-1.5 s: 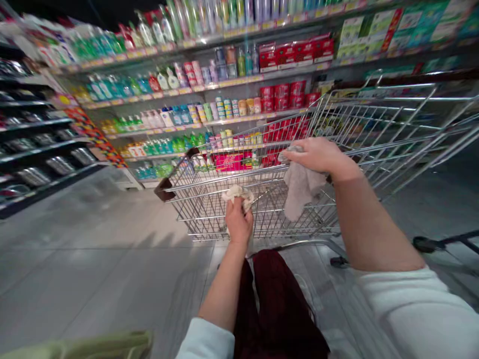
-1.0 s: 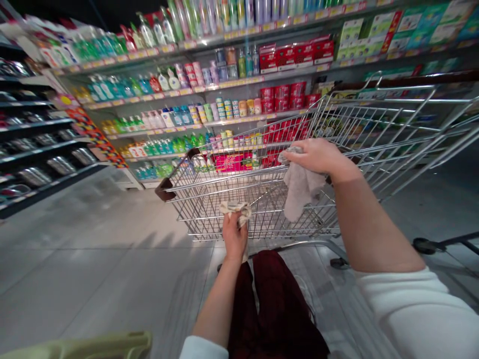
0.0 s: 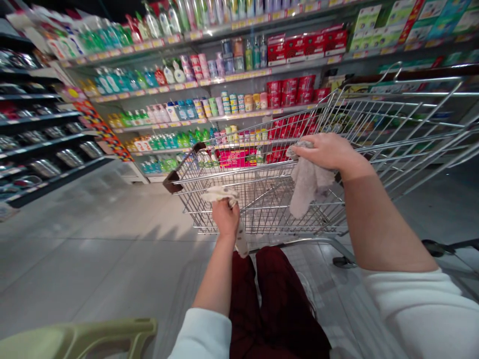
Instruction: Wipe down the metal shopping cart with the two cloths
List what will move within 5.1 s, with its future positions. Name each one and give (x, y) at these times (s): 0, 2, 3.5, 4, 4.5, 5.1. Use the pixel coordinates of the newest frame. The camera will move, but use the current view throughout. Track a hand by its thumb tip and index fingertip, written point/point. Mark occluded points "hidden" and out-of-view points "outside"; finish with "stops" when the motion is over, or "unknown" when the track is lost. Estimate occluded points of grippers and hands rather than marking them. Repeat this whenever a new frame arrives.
cream polka-dot cloth: (222, 197) (194, 203) (187, 215) (190, 217) (192, 218) (170, 201)
left hand: (232, 205)/(232, 201) (205, 202)/(198, 196) (191, 213)/(189, 211) unknown

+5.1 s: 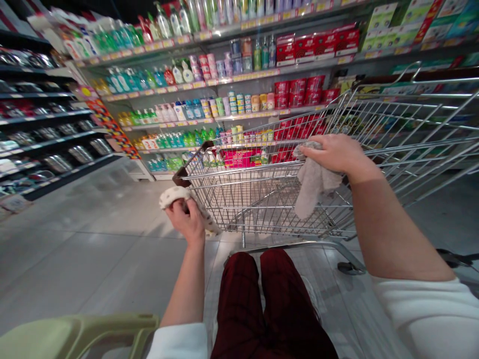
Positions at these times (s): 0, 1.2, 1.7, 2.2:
cream polka-dot cloth: (178, 198) (231, 193) (227, 198) (280, 200)
left hand: (190, 199)/(187, 198) (240, 193)/(238, 186) (217, 165)/(217, 171) (285, 158)/(272, 165)

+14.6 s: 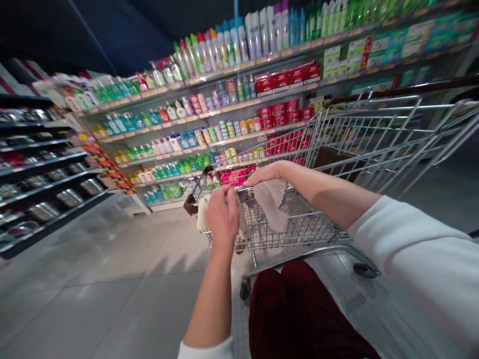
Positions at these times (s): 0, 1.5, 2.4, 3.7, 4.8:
light gray cloth: hidden (315, 192) (323, 185) (348, 184) (370, 178)
left hand: (231, 193)/(233, 195) (231, 183)/(231, 193) (231, 182)/(231, 192) (227, 183)/(227, 193) (225, 184)/(225, 192)

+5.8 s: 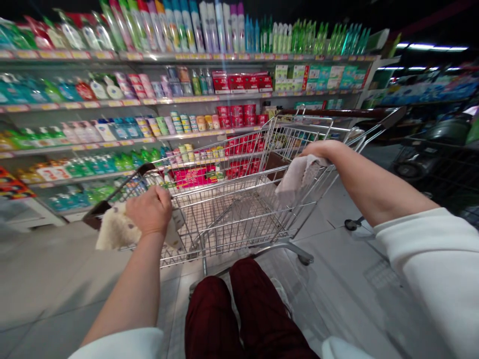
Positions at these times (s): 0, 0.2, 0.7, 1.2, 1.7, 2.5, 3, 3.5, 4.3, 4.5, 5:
light gray cloth: (299, 177) (300, 177) (300, 175) (214, 208) (192, 214) (317, 178) (307, 189) (247, 204) (217, 211) stops
right hand: (295, 164)/(300, 163) (294, 161)/(300, 165) (294, 144)/(299, 153) (203, 176)/(216, 180) (186, 185)/(197, 188) (322, 149)/(325, 154) (319, 149)/(318, 153) (249, 166)/(254, 174) (208, 186)/(217, 188) (207, 186)/(218, 188) (212, 180)/(224, 183)

